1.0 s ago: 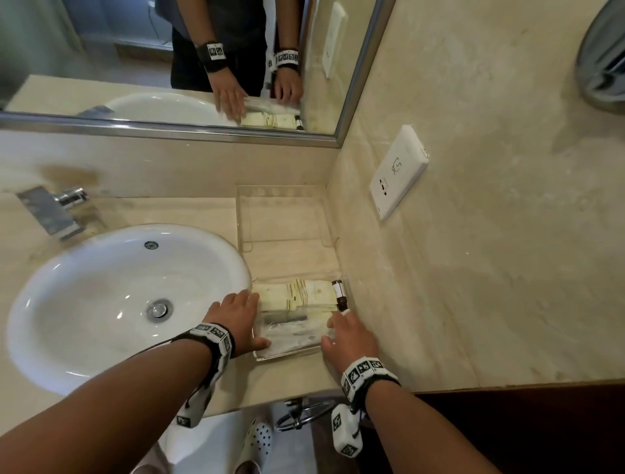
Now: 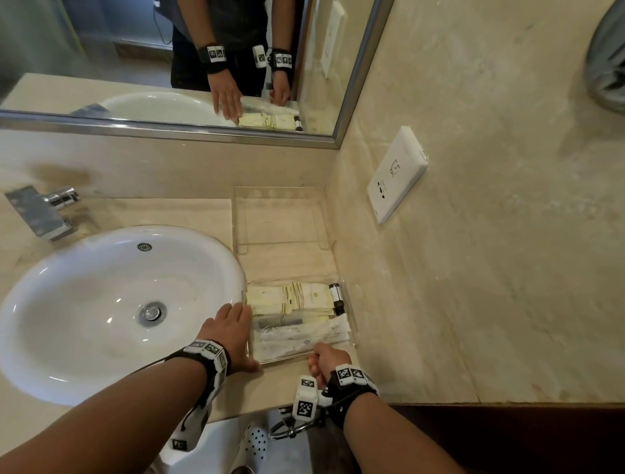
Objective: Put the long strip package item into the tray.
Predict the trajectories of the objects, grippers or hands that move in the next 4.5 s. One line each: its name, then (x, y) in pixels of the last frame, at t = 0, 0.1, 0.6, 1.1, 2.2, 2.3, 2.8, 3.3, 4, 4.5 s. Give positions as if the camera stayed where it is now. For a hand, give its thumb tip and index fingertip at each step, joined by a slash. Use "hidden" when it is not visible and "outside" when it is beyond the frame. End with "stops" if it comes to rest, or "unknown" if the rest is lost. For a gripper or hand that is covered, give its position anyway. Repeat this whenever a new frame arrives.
clear plastic tray of toiletries: (298, 321) (298, 319) (295, 302) (286, 278) (283, 254) (283, 251) (282, 242) (282, 232) (279, 217) (279, 216)
left hand: (265, 366)/(250, 305) (265, 365)/(250, 304) (265, 339)/(245, 288) (256, 308)/(239, 263) (252, 279)/(239, 244) (253, 277)/(239, 242) (252, 267)/(238, 227) (248, 251)/(242, 222) (245, 243)/(244, 218) (238, 241)/(239, 218)
right hand: (314, 350)/(307, 362) (315, 350)/(307, 362) (314, 332)/(305, 344) (305, 308)/(297, 319) (301, 283)/(292, 291) (300, 280)/(291, 288) (298, 272)/(290, 279) (295, 263)/(288, 269) (287, 253)/(284, 254) (285, 252)/(282, 253)

